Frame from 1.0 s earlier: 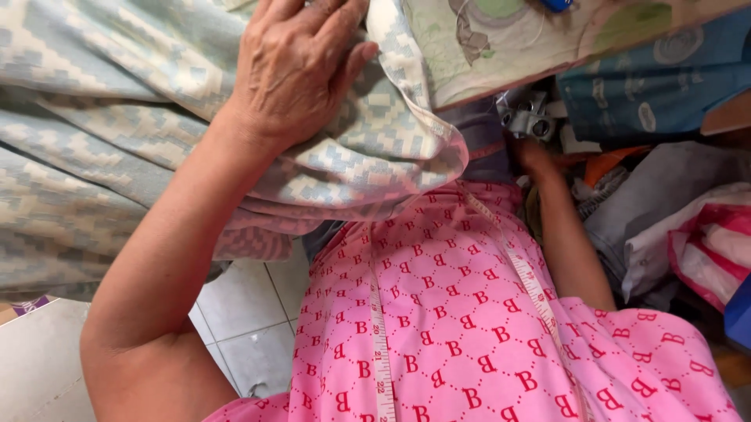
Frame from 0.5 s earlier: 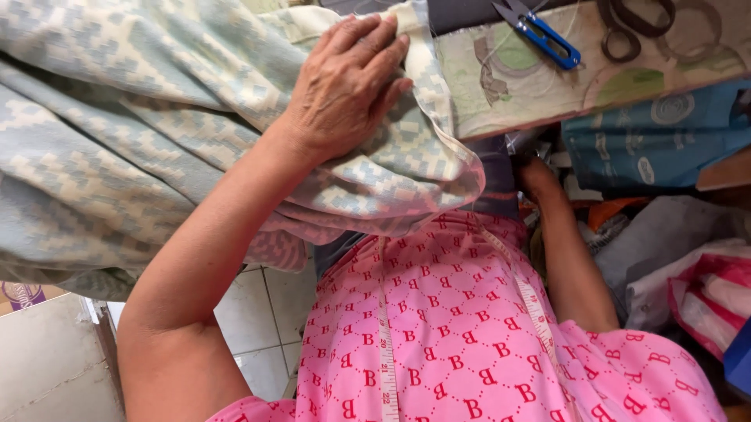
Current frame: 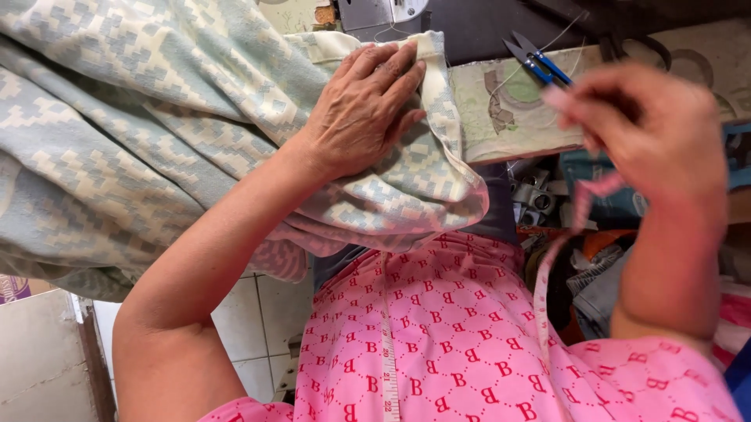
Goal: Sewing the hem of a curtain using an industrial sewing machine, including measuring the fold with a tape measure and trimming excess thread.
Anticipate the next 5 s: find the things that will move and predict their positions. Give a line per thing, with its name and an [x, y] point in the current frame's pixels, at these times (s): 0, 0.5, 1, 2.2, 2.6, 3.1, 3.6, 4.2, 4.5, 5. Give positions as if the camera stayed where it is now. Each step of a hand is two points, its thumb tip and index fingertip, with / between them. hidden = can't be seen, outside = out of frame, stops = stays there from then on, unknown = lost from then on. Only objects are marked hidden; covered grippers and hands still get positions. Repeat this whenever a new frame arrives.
pale green and cream patterned curtain: [217, 129] [219, 111] [222, 112] [213, 148] [256, 139] [250, 128] [226, 120] [221, 108] [227, 103] [230, 102]
pink and white tape measure: [552, 252] [516, 134] [505, 255] [526, 270] [495, 286] [505, 280] [501, 250] [514, 147] [515, 141] [511, 140]
right hand: [555, 96]/[564, 96] [462, 19]/[460, 18] [522, 227]/[477, 235] [544, 165]/[543, 160] [520, 272]/[500, 257] [490, 188]/[507, 188] [550, 168]/[536, 165] [447, 39]/[463, 55] stops

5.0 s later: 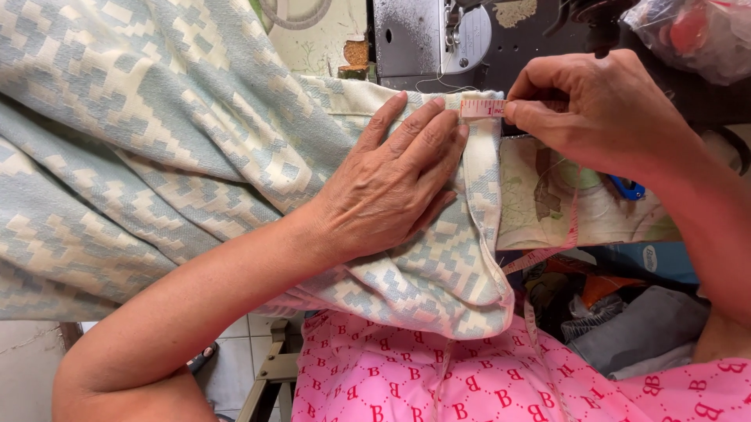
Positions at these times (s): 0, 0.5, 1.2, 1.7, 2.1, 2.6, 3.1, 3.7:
pale green and cream patterned curtain: [235, 158] [239, 158] [242, 156] [238, 157] [236, 159] [226, 141] [228, 130] [230, 129]
pink and white tape measure: [567, 244] [568, 243] [569, 241] [564, 238] [558, 240] [555, 227] stops
left hand: [457, 184]/[466, 130] [456, 180]/[467, 134] [455, 181]/[472, 131] [456, 181]/[471, 134] [456, 179]/[468, 129] [454, 160]/[461, 86] [457, 136]/[460, 63] [457, 126]/[462, 56]
right hand: [512, 106]/[526, 125] [508, 104]/[515, 123] [513, 100]/[516, 110] [499, 130]/[481, 110] [508, 129]/[479, 108] [484, 96]/[471, 78] [481, 77]/[470, 53] [480, 74]/[473, 45]

